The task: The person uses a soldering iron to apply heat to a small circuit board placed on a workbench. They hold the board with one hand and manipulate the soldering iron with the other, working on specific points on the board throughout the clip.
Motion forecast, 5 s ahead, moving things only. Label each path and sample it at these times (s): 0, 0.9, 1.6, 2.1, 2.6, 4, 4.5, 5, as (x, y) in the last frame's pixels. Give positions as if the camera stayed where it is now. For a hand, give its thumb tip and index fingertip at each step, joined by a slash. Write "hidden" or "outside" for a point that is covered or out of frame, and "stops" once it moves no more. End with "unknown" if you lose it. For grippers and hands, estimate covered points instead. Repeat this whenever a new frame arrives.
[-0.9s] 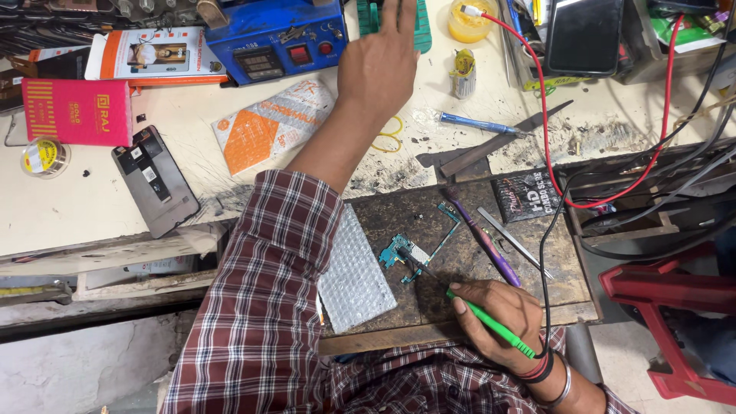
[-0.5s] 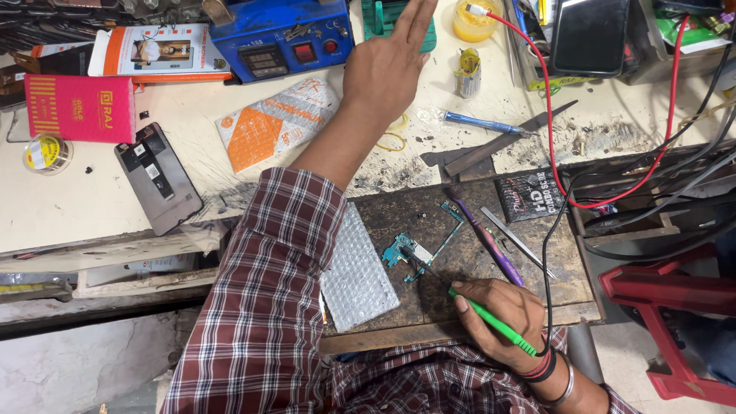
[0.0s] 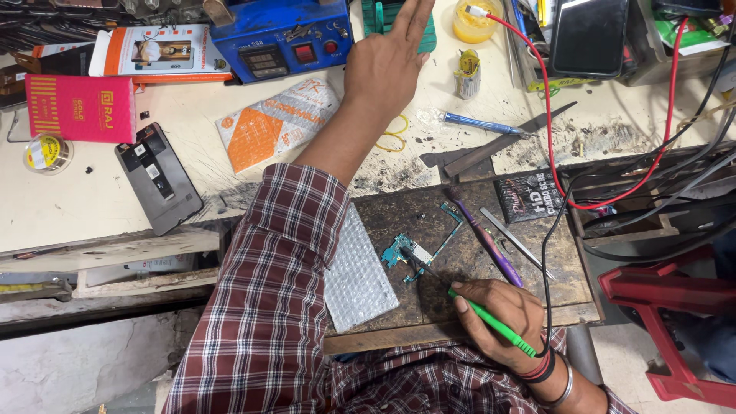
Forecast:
left hand: (422, 55)/outside (418, 60)/outside (419, 62)/outside (429, 59)/outside (429, 57)/outside (426, 61)/outside (423, 59)/(419, 1) (383, 100)/(399, 82)

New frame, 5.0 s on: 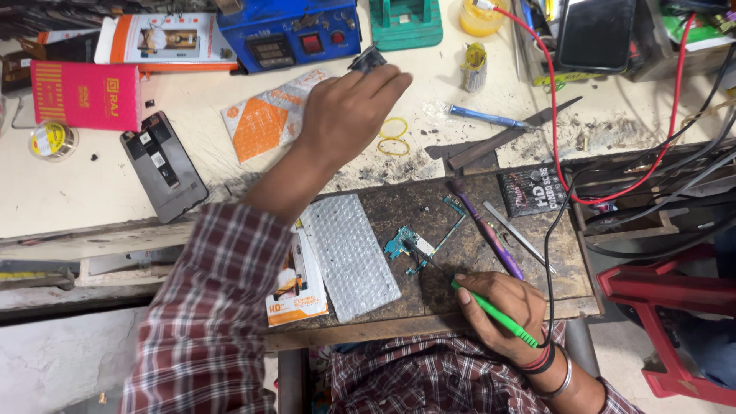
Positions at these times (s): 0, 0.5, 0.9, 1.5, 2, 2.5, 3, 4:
left hand: (388, 92)/(406, 74) (396, 276)/(391, 231) (400, 269)/(394, 240) (395, 264)/(383, 245) (390, 242)/(387, 229) (431, 86)/(420, 11) (437, 57)/outside (404, 225)/(414, 210)

